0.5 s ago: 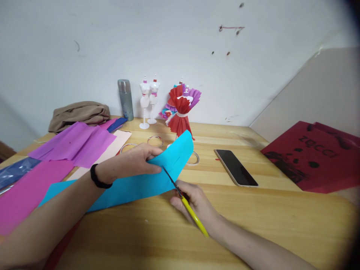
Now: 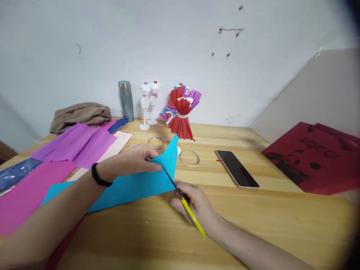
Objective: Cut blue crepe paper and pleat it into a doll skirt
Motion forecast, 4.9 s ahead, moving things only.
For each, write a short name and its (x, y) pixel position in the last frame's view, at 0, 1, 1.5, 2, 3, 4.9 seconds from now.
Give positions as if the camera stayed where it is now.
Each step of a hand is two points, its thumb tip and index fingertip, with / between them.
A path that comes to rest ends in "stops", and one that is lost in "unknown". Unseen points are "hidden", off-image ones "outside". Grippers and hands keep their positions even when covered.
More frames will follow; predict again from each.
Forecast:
scissors with yellow and red handles: (184, 201) (187, 202) (186, 203) (186, 204) (187, 204) (192, 191)
long blue crepe paper sheet: (128, 188) (129, 189) (129, 191) (129, 192) (128, 190) (100, 166)

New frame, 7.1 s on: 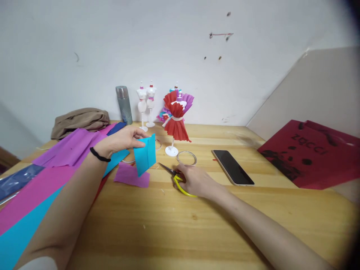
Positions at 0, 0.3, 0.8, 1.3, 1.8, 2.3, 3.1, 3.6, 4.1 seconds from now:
small blue crepe paper rectangle: (145, 154) (157, 149) (157, 150) (150, 143) (156, 147) (154, 147) (148, 148) (142, 148) (144, 145)
left hand: (147, 147)/(149, 141) (151, 146)/(152, 140) (148, 149)/(157, 140) (145, 136)/(143, 136) (152, 140)/(149, 140) (151, 138)/(148, 139) (148, 141)/(146, 142) (142, 140)/(140, 141) (146, 141)/(142, 147)
right hand: (177, 181)/(175, 173) (179, 176)/(174, 167) (166, 165)/(168, 151) (172, 159)/(173, 154) (170, 161)/(175, 163) unknown

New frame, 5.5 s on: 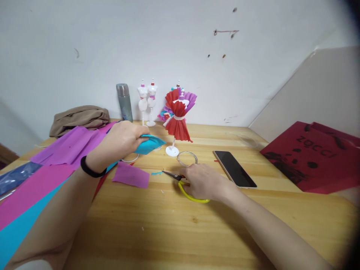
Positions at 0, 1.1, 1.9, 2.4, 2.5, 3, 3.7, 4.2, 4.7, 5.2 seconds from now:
scissors with yellow and red handles: (183, 181) (203, 199) stops
small blue crepe paper rectangle: (148, 144) (152, 142) (154, 147) (151, 144) (154, 147) (171, 153) (173, 150) (171, 158) (171, 178) (170, 193)
left hand: (148, 136)/(147, 141) (150, 132)/(148, 134) (155, 137)/(154, 138) (151, 134)/(148, 136) (154, 136)/(153, 137) (167, 147)/(168, 143) (161, 156)/(168, 148) (151, 179)/(166, 169) (158, 166)/(156, 169) (131, 169)/(134, 166)
right hand: (187, 183)/(186, 183) (182, 168)/(180, 174) (181, 154)/(183, 163) (181, 161)/(185, 166) (181, 157)/(188, 165) (185, 148)/(181, 139) (187, 143)/(187, 152) (180, 151)/(184, 158) (176, 156)/(186, 165) (172, 186)/(187, 188)

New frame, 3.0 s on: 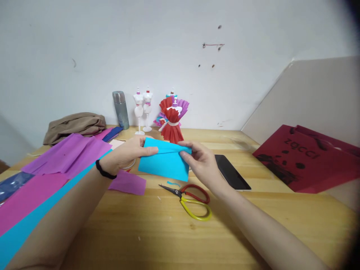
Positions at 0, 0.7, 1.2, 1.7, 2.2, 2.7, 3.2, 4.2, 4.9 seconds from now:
small blue crepe paper rectangle: (166, 159) (169, 155) (167, 164) (167, 183) (167, 199) (167, 195) (169, 187) (171, 180) (171, 181)
small purple crepe paper piece: (128, 184) (128, 184) (128, 184) (128, 184) (127, 183) (147, 163) (167, 154) (167, 146) (165, 147)
left hand: (162, 153)/(163, 149) (156, 162)/(164, 154) (147, 186)/(162, 175) (153, 172)/(153, 175) (128, 175)/(130, 173) (146, 160)/(144, 158) (160, 157)/(159, 161) (157, 154)/(157, 156) (156, 146)/(156, 155)
right hand: (180, 153)/(176, 144) (181, 149)/(182, 157) (175, 156)/(180, 163) (171, 161)/(181, 170) (168, 192)/(183, 193) (165, 176)/(173, 184) (171, 161)/(174, 162) (180, 151)/(186, 154) (178, 153)/(183, 154)

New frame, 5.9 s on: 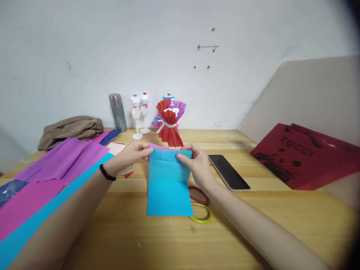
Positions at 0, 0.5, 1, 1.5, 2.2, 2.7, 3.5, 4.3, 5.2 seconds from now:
left hand: (156, 150)/(158, 156) (160, 159)/(160, 158) (159, 151)/(159, 156) (158, 150)/(157, 154) (155, 151)/(153, 156) (153, 152)/(153, 153) (154, 151)/(151, 154) (155, 153)/(147, 153) (154, 152)/(147, 152)
right hand: (176, 154)/(182, 152) (176, 154)/(179, 152) (178, 153)/(182, 156) (179, 154)/(184, 162) (179, 153)/(182, 160) (177, 152)/(180, 156) (175, 154)/(180, 157) (175, 156)/(178, 159) (176, 160)/(182, 158)

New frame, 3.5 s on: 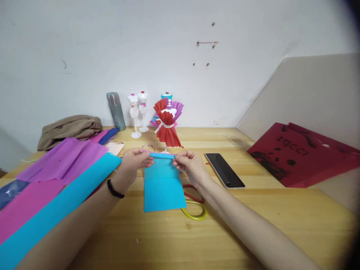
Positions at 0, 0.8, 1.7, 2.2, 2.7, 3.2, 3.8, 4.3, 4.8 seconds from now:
left hand: (152, 151)/(149, 155) (153, 154)/(145, 154) (151, 153)/(145, 153) (150, 155)/(149, 153) (155, 161)/(152, 154) (150, 157)/(151, 151) (149, 156)/(152, 148) (154, 159)/(159, 158) (151, 159)/(152, 159)
right hand: (172, 155)/(177, 158) (172, 157)/(175, 159) (174, 160)/(179, 159) (171, 163)/(173, 157) stops

